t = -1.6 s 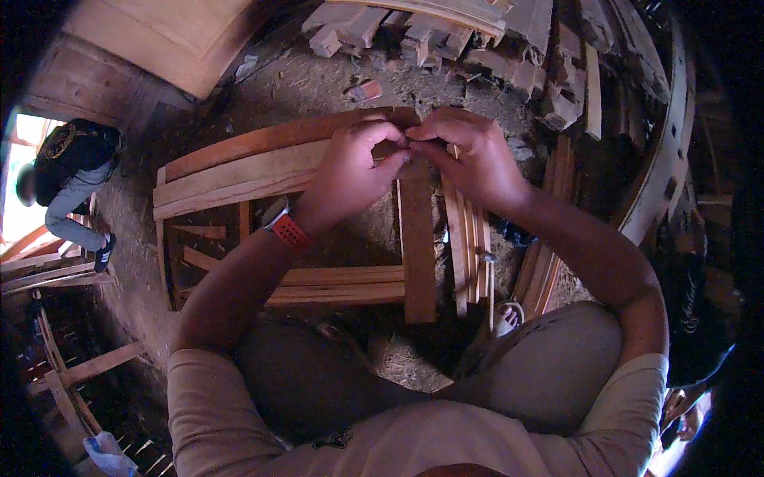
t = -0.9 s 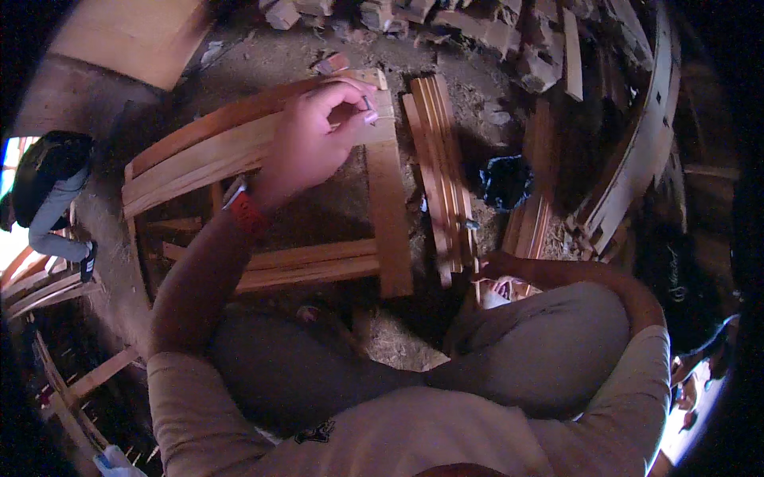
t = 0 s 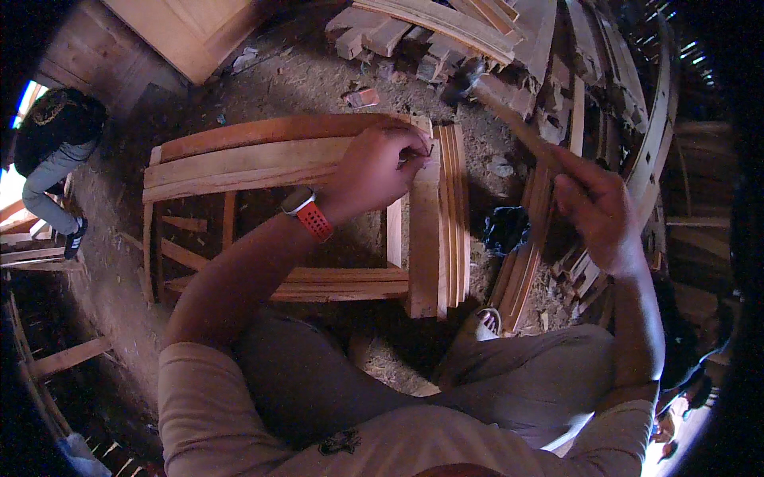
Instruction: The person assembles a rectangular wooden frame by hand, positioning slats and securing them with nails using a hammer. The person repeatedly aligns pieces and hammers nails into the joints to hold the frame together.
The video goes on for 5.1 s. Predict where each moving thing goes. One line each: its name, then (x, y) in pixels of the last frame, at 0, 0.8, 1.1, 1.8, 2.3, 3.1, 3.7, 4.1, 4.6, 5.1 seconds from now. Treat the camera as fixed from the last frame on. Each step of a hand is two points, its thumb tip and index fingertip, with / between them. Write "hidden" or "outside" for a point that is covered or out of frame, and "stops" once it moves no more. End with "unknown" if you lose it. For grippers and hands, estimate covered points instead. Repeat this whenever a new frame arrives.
wooden-handled claw hammer: (516, 123) (509, 130) (512, 129) (537, 86) (495, 156) (542, 88) (554, 108) (511, 130) (495, 148) (544, 98)
left hand: (426, 159)/(424, 153) (420, 160)/(418, 153) (422, 160)/(421, 154) (420, 160)/(419, 155) (424, 161)/(421, 154) (423, 160)/(420, 155) (396, 183)/(424, 125) (361, 160)/(376, 98) (356, 164)/(367, 106) (356, 164)/(369, 108)
right hand: (558, 185)/(547, 160) (550, 177)/(546, 155) (558, 174)/(551, 151) (563, 169)/(555, 147) (551, 187)/(546, 162) (562, 180)/(556, 152) (595, 184)/(587, 159) (556, 184)/(548, 158) (552, 182)/(545, 151) (562, 180)/(557, 153)

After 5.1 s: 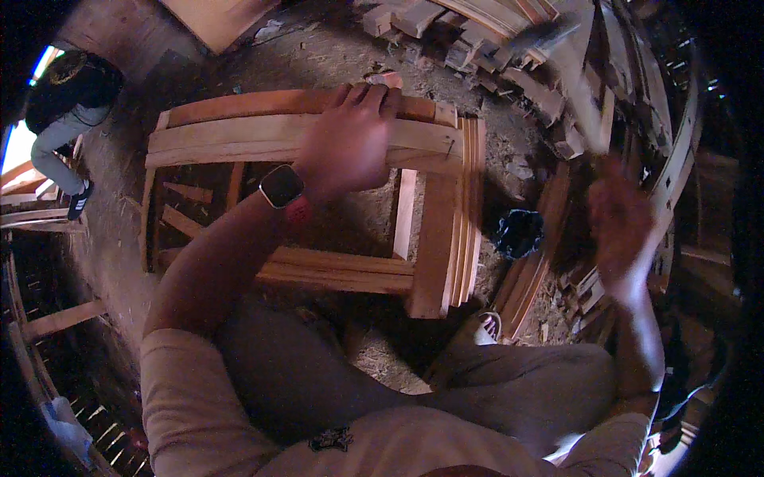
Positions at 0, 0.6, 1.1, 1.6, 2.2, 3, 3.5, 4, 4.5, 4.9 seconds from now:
wooden-handled claw hammer: (579, 101) (612, 89) (539, 143) (584, 95) (600, 79) (556, 124) (543, 154) (585, 93) (523, 178) (542, 150)
left hand: (373, 145)/(393, 88) (378, 151)/(396, 90) (383, 150)/(395, 93) (378, 143)/(392, 92) (380, 141)/(388, 94) (378, 146)/(395, 91) (386, 144)/(393, 94) (379, 144)/(390, 94) (388, 140)/(393, 95) (380, 151)/(398, 94)
right hand: (589, 191)/(587, 161) (595, 192)/(591, 161) (590, 193)/(584, 162) (595, 193)/(589, 161) (594, 187)/(586, 156) (595, 195)/(592, 161) (595, 197)/(587, 171) (612, 186)/(610, 157) (600, 206)/(591, 178) (588, 205)/(587, 172)

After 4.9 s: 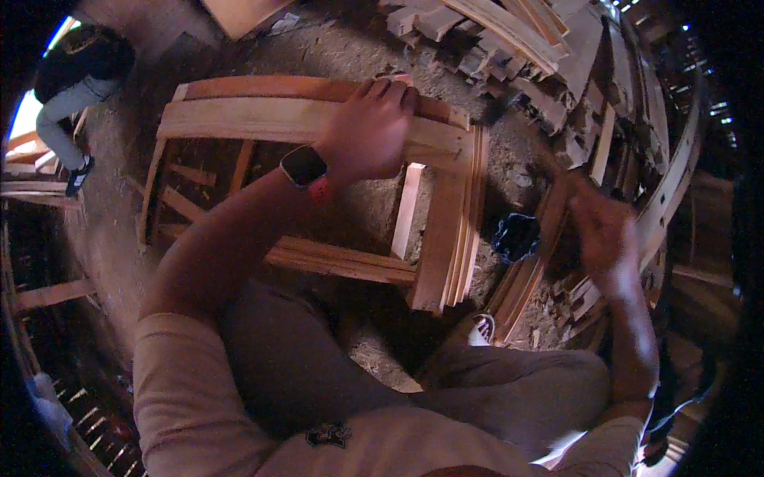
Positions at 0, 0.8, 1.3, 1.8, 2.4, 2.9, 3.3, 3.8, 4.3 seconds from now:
wooden-handled claw hammer: (543, 153) (619, 134) (509, 180) (515, 116) (505, 140) (549, 91) (500, 193) (552, 68) (508, 118)
left hand: (389, 146)/(411, 92) (389, 143)/(404, 99) (391, 136)/(409, 92) (381, 127)/(399, 90) stops
right hand: (584, 205)/(584, 175) (572, 210)/(570, 187) (562, 209)/(560, 193) (550, 182)/(539, 166) (557, 164)/(547, 134) (563, 170)/(549, 145) (564, 178)/(547, 160) (572, 145)/(559, 119) (568, 146)/(553, 117)

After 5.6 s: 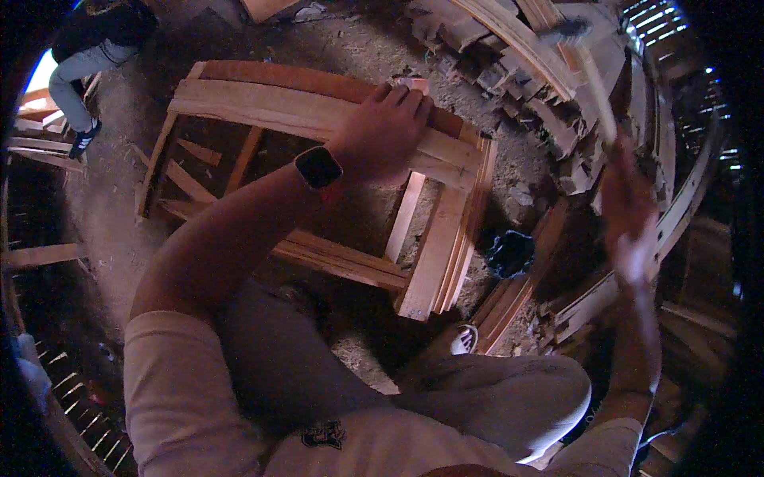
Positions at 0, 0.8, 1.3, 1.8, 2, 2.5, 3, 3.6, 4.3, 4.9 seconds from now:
wooden-handled claw hammer: (597, 93) (616, 115) (535, 168) (528, 192) (626, 161) (542, 179) (547, 204) (535, 202) (531, 195) (517, 200)
left hand: (402, 145)/(422, 100) (408, 148)/(415, 115) (412, 154)/(423, 110) (408, 152)/(420, 118) (411, 151)/(418, 122) (410, 147)/(418, 108) (413, 147)/(417, 111) stops
right hand: (590, 197)/(579, 163) (583, 230)/(581, 201) (592, 206)/(594, 166) (587, 230)/(591, 194) (582, 239)/(585, 203) (561, 240)/(563, 222) (580, 259)/(570, 244) (551, 250)/(554, 251) (549, 248)/(557, 248) (549, 256)/(550, 241)

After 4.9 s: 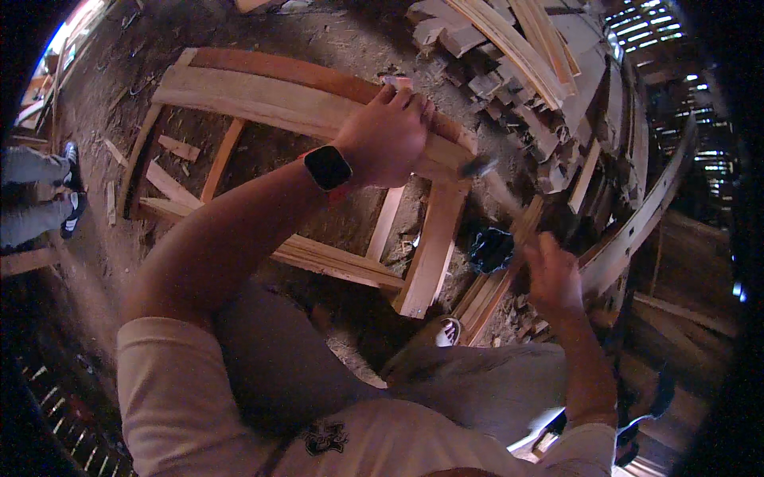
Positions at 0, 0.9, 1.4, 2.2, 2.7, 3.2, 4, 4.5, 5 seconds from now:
wooden-handled claw hammer: (506, 200) (510, 216) (549, 276) (527, 273) (503, 270) (518, 268) (512, 303) stops
left hand: (406, 146)/(412, 113) (403, 143)/(418, 103) (373, 143)/(412, 98) (370, 153)/(398, 80) (128, 273)/(133, 280) (122, 164)/(125, 158) (428, 325)/(463, 304) (429, 316)/(454, 295) (431, 182)/(443, 167)
right hand: (536, 253)/(537, 239) (514, 254)/(521, 245) (537, 286)/(540, 287) (520, 276)/(529, 276) (521, 266)/(535, 278) (527, 285)/(535, 284) (473, 261)/(476, 257) (465, 256)/(464, 254) (501, 246)/(501, 244)

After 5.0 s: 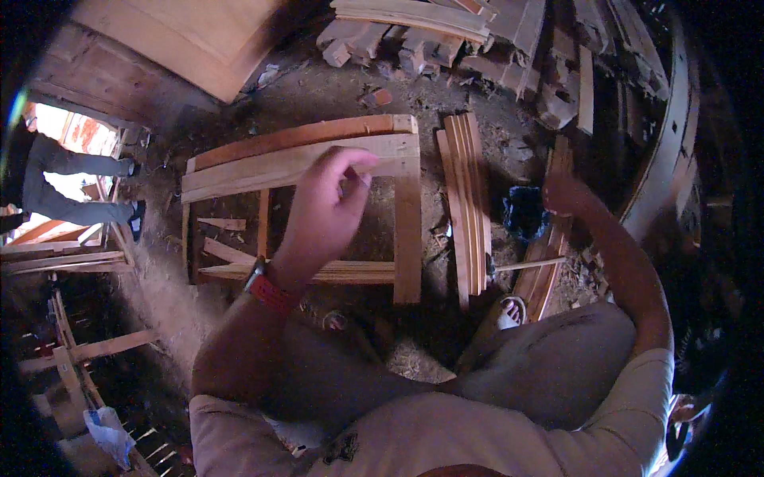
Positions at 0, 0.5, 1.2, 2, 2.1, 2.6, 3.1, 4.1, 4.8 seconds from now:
small metal nail: hidden (509, 194) (421, 180) (416, 212) (414, 216) (397, 226) hidden hidden hidden
thin wooden slat: hidden hidden (568, 230) (561, 238) (559, 236) (561, 225) (618, 190) (266, 200) (299, 193)
left hand: (368, 179)/(373, 161) (386, 204)/(390, 189) (441, 174)/(457, 171) (436, 212)/(450, 210) (432, 216)/(447, 213) (417, 224)/(431, 221) (150, 139)/(194, 109) (190, 203)/(198, 198) (178, 202)/(183, 208)
right hand: (547, 205)/(547, 203) (514, 202)/(515, 202) (530, 230)/(531, 226) (539, 286)/(544, 279) (539, 280)/(544, 276) (555, 253)/(559, 251) (630, 185)/(638, 168) (339, 207)/(317, 184) (408, 201)/(430, 178)

